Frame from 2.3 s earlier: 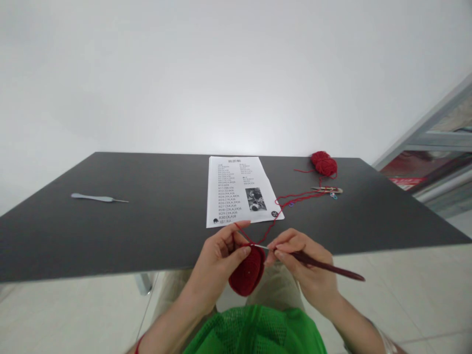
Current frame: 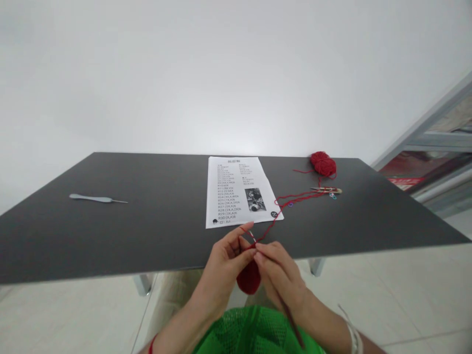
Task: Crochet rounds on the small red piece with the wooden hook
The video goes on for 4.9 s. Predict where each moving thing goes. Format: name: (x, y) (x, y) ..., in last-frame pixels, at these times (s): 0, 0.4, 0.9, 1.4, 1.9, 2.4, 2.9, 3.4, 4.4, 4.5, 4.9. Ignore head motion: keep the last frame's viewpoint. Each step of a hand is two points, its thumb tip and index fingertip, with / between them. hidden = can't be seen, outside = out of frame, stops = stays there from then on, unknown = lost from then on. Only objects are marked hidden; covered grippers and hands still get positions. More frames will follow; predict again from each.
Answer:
small red crochet piece: (249, 277) (241, 277) (231, 290) (225, 290) (248, 275) (247, 276) (248, 273) (246, 280) (243, 258) (245, 262) (247, 277)
wooden crochet hook: (279, 293) (299, 258) (317, 270) (315, 259) (298, 253) (307, 268) (297, 301) (286, 292) (307, 268) (300, 253) (278, 293)
left hand: (261, 248)/(256, 225) (254, 249)/(254, 227) (250, 264)/(257, 240) (247, 271)/(262, 253) (260, 253)/(260, 235) (257, 249)/(254, 232) (255, 248)/(250, 230) (258, 252)/(254, 233) (243, 245)/(250, 228) (247, 247)/(251, 227) (260, 249)/(255, 226)
right hand: (261, 263)/(257, 259) (273, 253)/(275, 256) (286, 270)/(284, 279) (286, 268)/(290, 273) (277, 246)/(281, 249) (277, 259)/(276, 266) (270, 273)/(264, 276) (261, 269)/(249, 269) (276, 260)/(276, 264) (277, 250)/(281, 255) (261, 265)/(255, 262)

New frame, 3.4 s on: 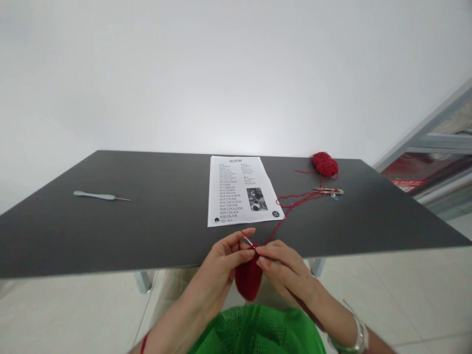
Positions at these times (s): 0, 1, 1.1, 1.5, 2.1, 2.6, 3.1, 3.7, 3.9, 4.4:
small red crochet piece: (248, 278) (246, 257) (247, 261) (249, 275) (237, 278) (230, 287) (249, 272) (247, 273) (247, 273) (247, 277)
wooden crochet hook: (288, 291) (309, 267) (302, 253) (280, 292) (314, 275) (315, 255) (298, 247) (310, 279) (305, 287) (286, 290)
left hand: (260, 251)/(256, 232) (245, 244)/(252, 227) (249, 245)/(253, 226) (263, 248)/(257, 225) (252, 255)/(256, 231) (251, 268)/(263, 249) (259, 251)/(258, 232) (258, 247)/(254, 229) (257, 246)/(253, 228) (262, 250)/(256, 229)
right hand: (263, 268)/(252, 267) (278, 259)/(279, 263) (279, 250)/(283, 254) (263, 264)/(257, 261) (279, 266)/(280, 270) (289, 264)/(294, 265) (281, 241)/(286, 246) (277, 262)/(275, 268) (274, 266)/(269, 272) (263, 266)/(248, 271)

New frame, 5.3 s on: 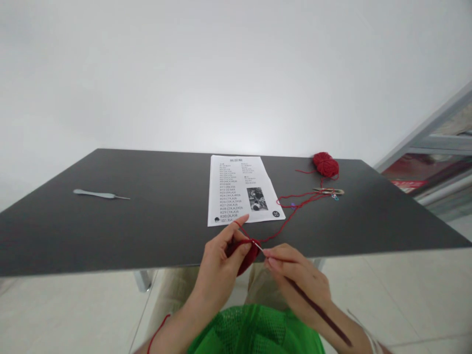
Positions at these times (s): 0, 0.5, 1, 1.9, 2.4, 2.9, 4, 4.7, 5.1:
small red crochet piece: (247, 257) (248, 260) (250, 268) (238, 278) (234, 285) (253, 270) (252, 269) (247, 251) (186, 245)
wooden crochet hook: (300, 291) (311, 286) (289, 246) (318, 270) (324, 262) (291, 242) (302, 296) (229, 261) (112, 239)
left hand: (250, 243)/(251, 221) (250, 245)/(256, 227) (262, 248)/(257, 221) (256, 258)/(261, 233) (252, 270)/(268, 247) (262, 252)/(263, 231) (260, 250)/(258, 231) (245, 231)/(241, 224) (186, 214)/(176, 208)
right hand: (272, 265)/(264, 268) (276, 267)/(275, 274) (275, 242)/(280, 247) (285, 266)/(286, 271) (293, 268)/(296, 272) (279, 237)/(286, 243) (271, 266)/(264, 273) (268, 244)/(267, 220) (261, 233)/(260, 246)

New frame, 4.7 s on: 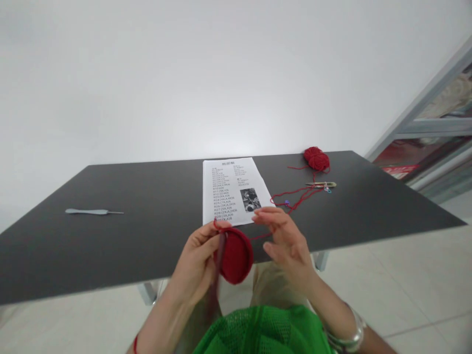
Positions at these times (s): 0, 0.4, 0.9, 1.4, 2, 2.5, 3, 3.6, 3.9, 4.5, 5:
small red crochet piece: (235, 256) (171, 256) (190, 270) (162, 252) (72, 245) (111, 261) (138, 272) (229, 270) (230, 265) (226, 271) (229, 257)
wooden crochet hook: (218, 267) (92, 259) (98, 292) (73, 269) outside (24, 294) (59, 323) (265, 278) (265, 270) (260, 273) (276, 260)
left hand: (232, 235)/(229, 229) (169, 226)/(160, 221) (177, 240)/(170, 231) (144, 226)/(139, 224) (50, 210)/(38, 218) unknown
right hand: (256, 247)/(253, 223) (251, 235)/(252, 248) (207, 253)/(199, 250) (247, 313)/(280, 329) (294, 273)/(298, 278) (263, 234)/(267, 247) (320, 181)/(315, 175) (242, 257)/(238, 261) (244, 258)/(244, 260) (243, 259)/(238, 265) (253, 251)/(255, 256)

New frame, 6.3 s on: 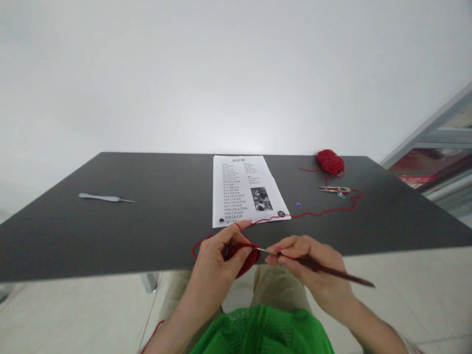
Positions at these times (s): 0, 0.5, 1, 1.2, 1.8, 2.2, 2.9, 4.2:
small red crochet piece: (247, 260) (250, 272) (244, 270) (243, 273) (235, 283) (232, 281) (246, 265) (252, 274)
wooden crochet hook: (313, 265) (301, 259) (297, 258) (306, 271) (312, 260) (306, 244) (295, 242) (284, 292)
left hand: (246, 248)/(254, 242) (262, 251)/(255, 219) (257, 247)/(254, 225) (256, 249)/(256, 227) (253, 264)/(259, 241) (253, 270)/(262, 250) (257, 248)/(254, 235) (264, 248)/(257, 225)
right hand: (280, 259)/(286, 265) (272, 252)/(278, 255) (272, 253)/(275, 255) (275, 261)/(279, 263) (287, 267)/(290, 267) (286, 258)/(292, 254) (278, 241)/(285, 242) (266, 265)/(257, 267)

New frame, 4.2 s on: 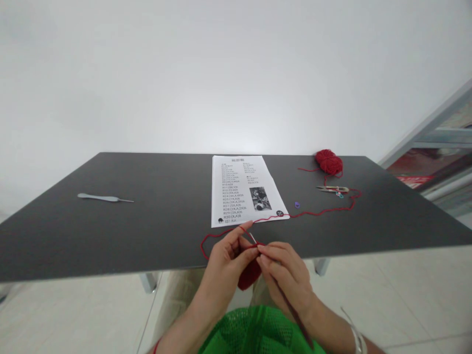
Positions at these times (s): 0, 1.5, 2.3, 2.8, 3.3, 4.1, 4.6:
small red crochet piece: (249, 272) (243, 273) (232, 287) (250, 269) (249, 267) (245, 267) (248, 250)
wooden crochet hook: (281, 290) (304, 262) (316, 255) (299, 252) (311, 261) (285, 283) (294, 270)
left hand: (262, 246)/(255, 224) (254, 250)/(254, 225) (253, 268)/(265, 245) (261, 250)/(260, 227) (255, 248)/(253, 226) (261, 245)/(255, 222) (249, 236)/(245, 212)
right hand: (263, 264)/(255, 266) (275, 255)/(277, 258) (287, 267)/(292, 267) (280, 244)/(284, 248) (279, 255)/(281, 259) (264, 262)/(251, 269) (269, 258)/(267, 261)

